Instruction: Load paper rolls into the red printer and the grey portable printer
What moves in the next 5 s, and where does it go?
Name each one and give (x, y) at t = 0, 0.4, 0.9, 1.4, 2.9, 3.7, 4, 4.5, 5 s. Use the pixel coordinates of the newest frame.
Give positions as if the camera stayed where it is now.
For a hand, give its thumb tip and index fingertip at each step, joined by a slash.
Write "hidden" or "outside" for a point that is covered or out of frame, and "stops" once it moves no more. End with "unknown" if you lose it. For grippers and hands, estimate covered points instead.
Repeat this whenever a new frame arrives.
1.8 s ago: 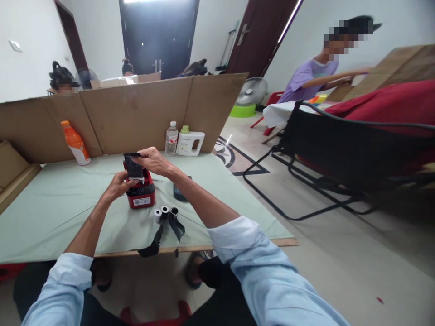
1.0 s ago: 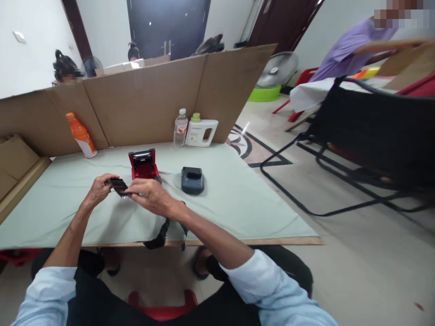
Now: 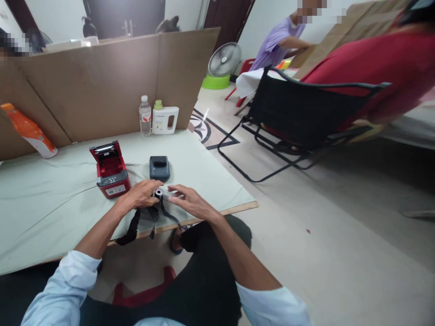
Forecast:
white paper roll with black tail: (158, 192) (157, 194) (147, 198) (147, 198) hidden hidden hidden (144, 200) (144, 200)
white paper roll with black tail: hidden (133, 200) (125, 203) (121, 211) (105, 194) (113, 219) (114, 220) (118, 224) (118, 224)
white paper roll with black tail: (141, 198) (141, 198) (131, 200) (127, 203) stops
thin roll with black core: (150, 198) (150, 198) (139, 201) (135, 203) stops
left hand: (154, 197)/(163, 186) (130, 207)/(136, 191) (128, 209)/(135, 199) (118, 213)/(126, 206) (97, 200)/(108, 191) (107, 227)/(125, 208) (111, 231)/(125, 206) (112, 235)/(132, 211) (115, 240)/(122, 206)
right hand: (169, 198)/(165, 190) (160, 202)/(152, 190) (147, 206)/(140, 198) (150, 207)/(143, 198) (114, 207)/(116, 185) (113, 216)/(117, 219) (115, 217)/(119, 222) (118, 222)/(123, 225) (120, 219)/(121, 227)

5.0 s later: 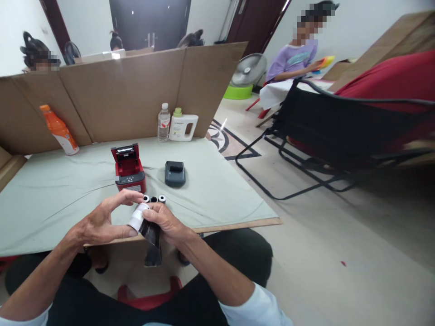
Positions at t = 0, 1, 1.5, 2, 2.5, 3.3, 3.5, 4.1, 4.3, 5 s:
white paper roll with black tail: (139, 217) (134, 229) (137, 220) (130, 201) (127, 167) (129, 171) (129, 174) (128, 181) hidden hidden
left hand: (135, 231)/(143, 201) (137, 249)/(156, 218) (135, 238)/(146, 206) (126, 205)/(129, 200) (124, 168)/(126, 166) (125, 171)/(127, 168) (123, 169)/(124, 168) (116, 165)/(118, 157) (119, 185)/(121, 170) (121, 189)/(122, 174)
right hand: (143, 212)/(140, 221) (138, 226)/(131, 224) (142, 218)/(136, 222) (129, 209)/(127, 200) (129, 199)/(126, 189) (129, 191)/(127, 185) (129, 192)/(127, 186) (130, 196)/(127, 189) (132, 197)/(128, 192) (140, 183)/(138, 169)

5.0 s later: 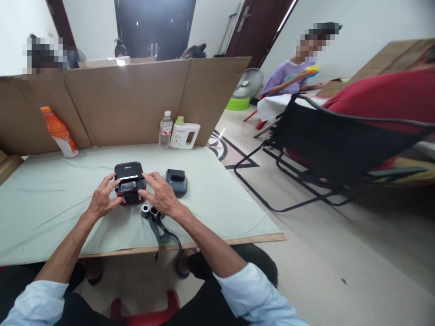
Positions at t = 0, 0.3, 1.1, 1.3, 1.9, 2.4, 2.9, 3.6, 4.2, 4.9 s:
red and black printer: (130, 182) (130, 183) (129, 183) (129, 183) (129, 185) (128, 185) (129, 186) (82, 191) stops
left hand: (120, 196)/(122, 180) (121, 197)/(122, 180) (120, 196)/(119, 179) (122, 197)/(120, 179) (124, 199)/(122, 179) (125, 200)/(121, 179) (125, 201)/(121, 179) (80, 206)/(75, 186) (77, 208)/(70, 189) (73, 211)/(70, 191)
right hand: (141, 191)/(140, 176) (139, 198)/(137, 179) (140, 199)/(139, 177) (139, 200)/(138, 177) (137, 203)/(136, 179) (137, 206)/(136, 179) (136, 208)/(138, 179) (88, 215)/(91, 182) (105, 207)/(101, 181) (96, 205)/(91, 184)

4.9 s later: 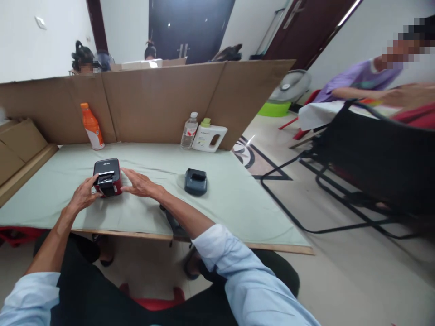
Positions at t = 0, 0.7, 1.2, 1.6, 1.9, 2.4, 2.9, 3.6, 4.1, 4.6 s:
grey portable printer: (196, 181) (196, 178) (187, 172) (160, 177) stops
left hand: (100, 192)/(98, 175) (168, 183)/(169, 174) (180, 184)/(181, 176) (158, 188)/(157, 179) (157, 189)/(156, 179) (153, 184)/(151, 178) (149, 181)/(154, 177) (150, 175)/(151, 176) (150, 175)/(151, 168) (150, 175)/(152, 167)
right hand: (121, 189)/(118, 170) (200, 181)/(204, 177) (189, 178)/(190, 178) (167, 181)/(166, 181) (170, 183)/(165, 178) (171, 185)/(166, 177) (167, 191)/(166, 177) stops

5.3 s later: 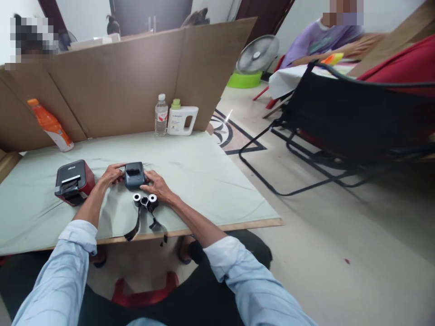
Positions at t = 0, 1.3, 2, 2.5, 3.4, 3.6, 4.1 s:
left hand: (125, 176)/(126, 166) (127, 177)/(129, 166) (126, 177)/(129, 167) (128, 169)/(130, 163) (128, 156)/(129, 158) (127, 154)/(127, 158) (131, 178)/(128, 167)

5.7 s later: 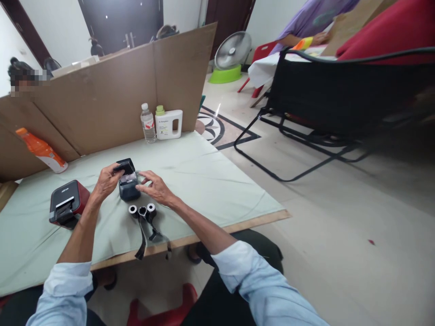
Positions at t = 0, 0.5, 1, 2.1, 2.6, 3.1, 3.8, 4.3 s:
white paper roll with black tail: (133, 211) (133, 211) (133, 211) (123, 214) (123, 218) (123, 220) (127, 225) (118, 222)
small white roll with black tail: (124, 172) (147, 178) (155, 196) (160, 207) stops
left hand: (125, 172)/(124, 174) (147, 183)/(144, 179) (151, 196)/(161, 198) (122, 219)/(132, 211) (122, 221)/(132, 213) (122, 222)/(133, 213) (124, 224)/(139, 212) (116, 222)/(127, 219)
right hand: (136, 187)/(135, 175) (150, 173)/(156, 180) (178, 199)/(180, 203) (165, 203)/(163, 201) (165, 202)/(163, 201) (157, 208)/(155, 203) (158, 217)/(149, 214) (153, 211)/(144, 204)

